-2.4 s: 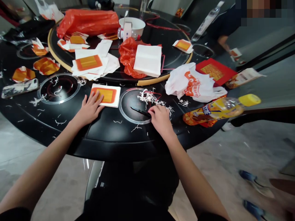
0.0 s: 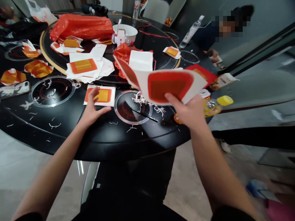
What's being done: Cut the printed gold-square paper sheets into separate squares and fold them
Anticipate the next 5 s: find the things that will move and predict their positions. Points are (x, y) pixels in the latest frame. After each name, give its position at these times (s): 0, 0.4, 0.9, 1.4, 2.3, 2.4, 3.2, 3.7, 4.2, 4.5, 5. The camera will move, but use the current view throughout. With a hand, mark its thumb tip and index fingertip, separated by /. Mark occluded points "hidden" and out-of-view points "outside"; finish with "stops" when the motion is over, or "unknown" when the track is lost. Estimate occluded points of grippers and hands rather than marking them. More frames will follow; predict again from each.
gold-square printed paper sheet: (157, 83) (144, 129) (125, 135) (131, 166) (120, 134) stops
left hand: (111, 108)/(99, 86) (119, 123)/(116, 115) (108, 133)/(105, 129) (98, 133)/(86, 121) (107, 149)/(107, 150) (108, 147)/(105, 152) (108, 145)/(104, 152) (109, 146)/(105, 150) (109, 145)/(105, 151) (111, 146)/(111, 138) (115, 159)/(119, 147)
right hand: (164, 93)/(163, 89) (159, 127)/(159, 121) (149, 139)/(147, 134) (148, 170)/(138, 163) (137, 140)/(137, 144) (136, 140)/(138, 144) (136, 139)/(139, 144) (137, 139)/(139, 144) (137, 139)/(140, 144) (136, 139)/(141, 139) (131, 152)/(128, 144)

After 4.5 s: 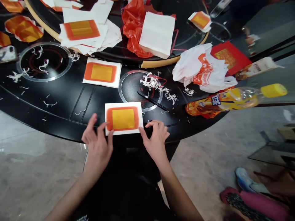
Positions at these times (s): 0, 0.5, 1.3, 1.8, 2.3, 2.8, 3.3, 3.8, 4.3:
gold-square printed paper sheet: (124, 118) (123, 118) (109, 122) (111, 123) (110, 123) (110, 125) (108, 126) (108, 126) (108, 130)
slim black utility knife: (153, 101) (153, 101) (150, 97) (156, 94) (154, 95) (155, 101) (145, 119) (139, 115) (144, 124)
left hand: (113, 132)/(113, 124) (117, 144)/(121, 133) (98, 103)/(103, 101) (123, 116)/(126, 114) (122, 119)/(127, 115) (127, 120)/(125, 107) (121, 114)/(123, 113) (127, 125)/(132, 116) (123, 150)/(133, 130)
right hand: (141, 126)/(146, 127) (134, 139)/(131, 130) (151, 97)/(152, 96) (160, 97)/(158, 96) (158, 97)/(157, 97) (159, 104)/(156, 104) (149, 117)/(145, 118) (141, 113)/(138, 114) (147, 123)/(142, 124)

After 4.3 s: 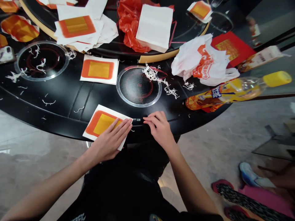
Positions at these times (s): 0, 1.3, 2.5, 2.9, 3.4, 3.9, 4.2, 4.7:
slim black utility knife: (143, 120) (130, 111) (128, 109) (127, 108) (121, 104) (110, 99) (136, 93) (148, 95)
left hand: (123, 146)/(133, 126) (119, 146)/(132, 126) (118, 131)/(119, 113) (118, 131)/(120, 114) (118, 131)/(119, 115) (119, 132)/(121, 115) (118, 132)/(120, 115) (117, 138)/(119, 119)
right hand: (146, 119)/(142, 119) (131, 109)/(127, 111) (129, 105)/(126, 109) (127, 103)/(123, 107) (120, 99)/(117, 104) (111, 94)/(109, 98) (131, 99)/(130, 90) (136, 125)/(140, 108)

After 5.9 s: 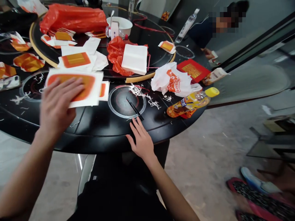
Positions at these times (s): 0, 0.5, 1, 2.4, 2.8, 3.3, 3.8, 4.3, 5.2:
gold-square printed paper sheet: (75, 88) (94, 89) stops
left hand: (72, 101)/(84, 86) (94, 98)/(101, 90) (94, 93)/(98, 89) (98, 95)/(100, 94) (98, 96)/(99, 94) stops
right hand: (127, 135)/(129, 120) (132, 133)/(129, 121) (132, 70)/(130, 63) (130, 70)/(130, 66) (130, 69)/(130, 66) (130, 69)/(130, 66) (130, 68)/(132, 67) (131, 68)/(131, 67) (130, 66)/(129, 66)

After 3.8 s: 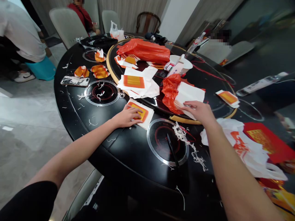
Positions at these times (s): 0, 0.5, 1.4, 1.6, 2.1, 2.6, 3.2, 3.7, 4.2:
gold-square printed paper sheet: (189, 98) (189, 98) (189, 98) (189, 98) (189, 98) (190, 96) (191, 96) (219, 119) (179, 172)
left hand: (142, 121)/(141, 120) (142, 121)/(141, 121) (142, 120)/(141, 121) (142, 120)/(141, 121) (142, 120)/(140, 121) (142, 120)/(140, 121) (142, 120)/(141, 120) (148, 124)/(149, 108) (158, 156)/(156, 140)
right hand: (182, 107)/(183, 105) (183, 107)/(182, 105) (183, 106)/(181, 103) (186, 105)/(184, 97) (179, 107)/(178, 106) (182, 106)/(179, 104) (184, 107)/(187, 93) (251, 139)/(243, 130) (221, 207)/(217, 189)

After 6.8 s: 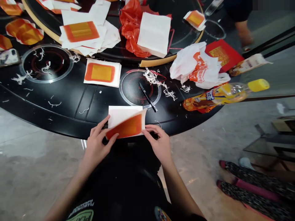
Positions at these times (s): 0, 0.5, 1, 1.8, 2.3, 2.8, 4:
gold-square printed paper sheet: (126, 123) (128, 119) (126, 120) (126, 120) (126, 121) (125, 121) (117, 150)
left hand: (114, 134)/(114, 130) (116, 128)/(108, 114) (115, 128)/(115, 121) (115, 126)/(116, 122) (115, 126)/(116, 118) (114, 125)/(116, 115) (106, 131)/(116, 129)
right hand: (143, 130)/(144, 128) (144, 130)/(140, 124) (144, 130)/(139, 124) (143, 130)/(139, 124) (144, 129)/(139, 124) (144, 130)/(139, 123) (143, 137)/(132, 136)

